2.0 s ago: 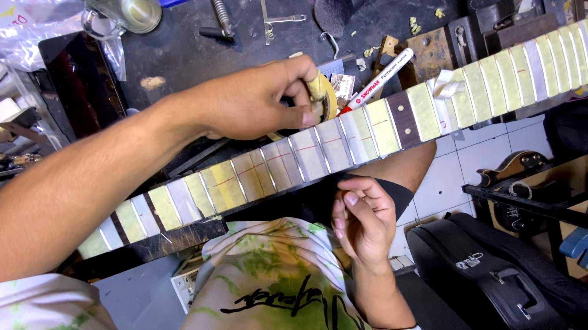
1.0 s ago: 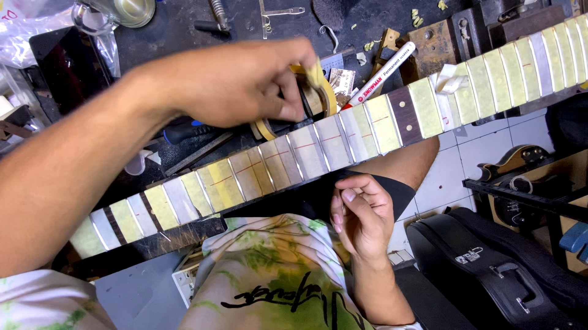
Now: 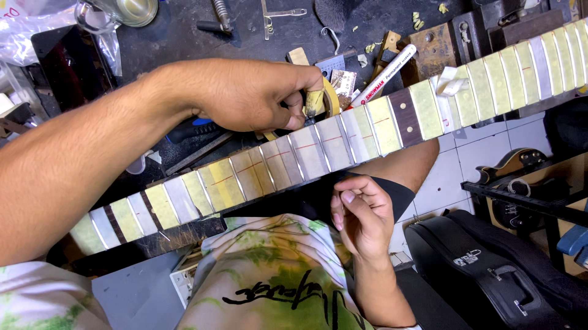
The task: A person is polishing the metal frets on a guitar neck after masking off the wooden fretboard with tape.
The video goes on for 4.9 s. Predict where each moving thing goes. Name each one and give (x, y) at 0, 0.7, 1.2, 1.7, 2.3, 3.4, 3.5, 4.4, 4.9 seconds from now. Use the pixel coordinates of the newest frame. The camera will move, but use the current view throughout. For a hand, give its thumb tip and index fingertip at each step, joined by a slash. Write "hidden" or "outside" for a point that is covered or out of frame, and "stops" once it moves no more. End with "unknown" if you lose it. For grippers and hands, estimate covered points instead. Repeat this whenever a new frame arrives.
left hand: (292, 122)/(302, 119) (301, 125)/(307, 104) (295, 121)/(303, 85) (280, 92)/(304, 86) (317, 132)/(313, 112) (312, 123)/(310, 98) (309, 125)/(310, 101) (308, 89)/(307, 83) (307, 127)/(306, 96)

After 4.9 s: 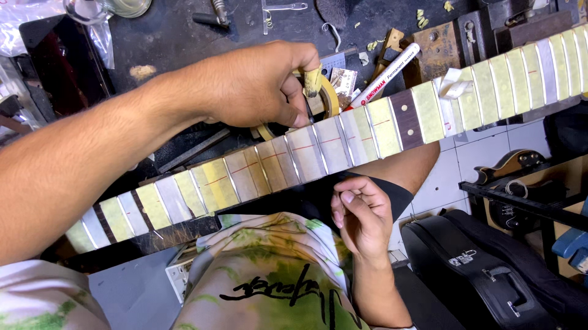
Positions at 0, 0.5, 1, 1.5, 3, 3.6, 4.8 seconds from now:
masking tape strip with a red line: (306, 153) (306, 153) (306, 153) (306, 156) (338, 196) (355, 185) (351, 175)
left hand: (306, 128)/(305, 96) (304, 108)/(308, 89) (307, 127)/(303, 97) (277, 107)/(326, 80) (327, 224)/(306, 181) (322, 216)/(304, 186) (290, 266)/(283, 260)
right hand: (344, 193)/(338, 188) (345, 193)/(341, 189) (343, 194)/(338, 189) (347, 199)/(340, 193) (336, 207)/(323, 215) (362, 191)/(345, 184) (338, 211)/(337, 214)

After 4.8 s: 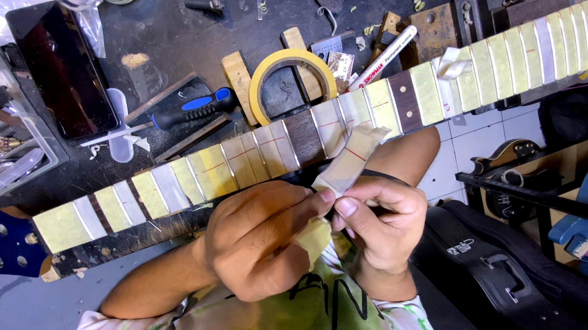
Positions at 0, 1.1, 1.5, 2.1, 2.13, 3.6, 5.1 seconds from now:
masking tape strip with a red line: (352, 159) (362, 164) (346, 167) (367, 161) (367, 162) (366, 174) (358, 178)
left hand: (293, 249)/(286, 244) (311, 214)/(312, 190) (317, 197)/(290, 164) (308, 243)/(310, 231) (306, 242)/(307, 231) (311, 247)/(292, 233) (321, 251)/(302, 204)
right hand: (340, 196)/(339, 200) (341, 197)/(344, 198) (339, 207)/(341, 209) (345, 200)/(350, 201) (344, 201)/(350, 203) (340, 210)/(344, 212) (362, 216)/(360, 211)

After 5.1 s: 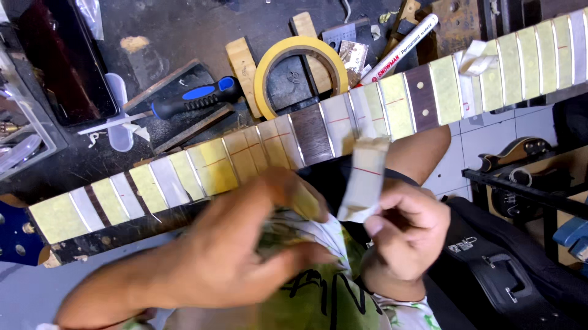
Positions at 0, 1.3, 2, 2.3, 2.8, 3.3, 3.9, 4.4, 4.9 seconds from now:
masking tape strip with a red line: (366, 177) (346, 182) (232, 175) (252, 179) (251, 179) (249, 181) stops
plain white masking tape strip: hidden hidden (415, 209) (403, 198) (375, 201) (360, 199) (317, 142) (313, 142) (311, 142)
left hand: (326, 258)/(309, 209) (314, 210)/(312, 196) (185, 201)/(189, 203) (261, 234)/(252, 224) (258, 240)/(246, 239) (328, 195)/(350, 131) (315, 110)/(303, 70) (305, 107)/(302, 77) (304, 106)/(308, 72)
right hand: (370, 220)/(368, 214) (337, 211)/(342, 214) (441, 215)/(437, 223) (433, 208)/(426, 213) (406, 214)/(401, 216) (393, 224)/(387, 223) (329, 175)/(332, 181) (323, 175)/(324, 181) (320, 174)/(322, 184)

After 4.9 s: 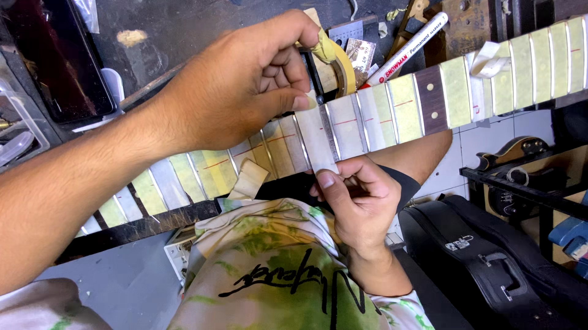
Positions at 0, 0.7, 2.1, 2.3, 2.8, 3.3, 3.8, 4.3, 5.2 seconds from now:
masking tape strip with a red line: (248, 181) (248, 181) (248, 181) (248, 181) hidden hidden hidden (257, 177) (270, 182)
plain white masking tape strip: (315, 138) (314, 137) (312, 126) (314, 134) (321, 138) (307, 154) stops
left hand: (309, 101)/(315, 64) (307, 103)/(310, 63) (326, 166)/(321, 64) (327, 147)/(321, 55) (328, 148)/(319, 63) (357, 148)/(330, 51) (310, 133)/(358, 80) (252, 203)/(277, 146) (268, 168)/(298, 136)
right hand: (323, 171)/(326, 181) (322, 172)/(326, 181) (323, 178)/(325, 198) (326, 182)/(326, 205) (342, 182)/(339, 198) (363, 189)/(355, 203) (360, 190)/(354, 206) (308, 195)/(307, 200) (254, 189)/(242, 206)

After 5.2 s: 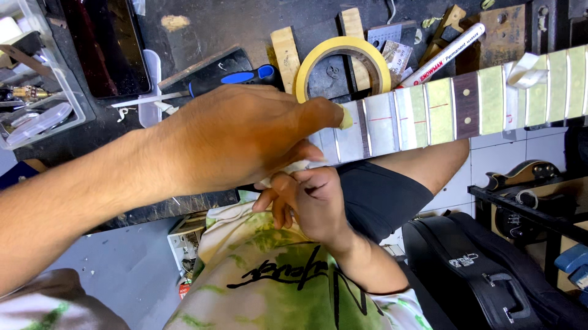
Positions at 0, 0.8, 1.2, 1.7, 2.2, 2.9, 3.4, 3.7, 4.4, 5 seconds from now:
masking tape strip with a red line: (292, 170) (335, 137) (342, 136) (342, 138) (343, 139) (344, 139) (344, 141) (345, 140) (345, 141) hidden
left hand: (295, 154)/(330, 123) (362, 100)/(358, 75) (365, 87)/(357, 65) (365, 90)/(362, 59) (362, 93)/(365, 57) (364, 89)/(366, 57) (356, 89)/(367, 55) (352, 86)/(366, 56) (361, 86)/(360, 55) (367, 180)/(393, 106)
right hand: (275, 175)/(261, 192) (343, 168)/(332, 185) (353, 167)/(343, 184) (354, 170)/(343, 186) (356, 170)/(343, 188) (358, 169)/(346, 186) (359, 171)/(345, 188) (358, 171)/(345, 186) (360, 171)/(351, 185) (420, 192)/(402, 197)

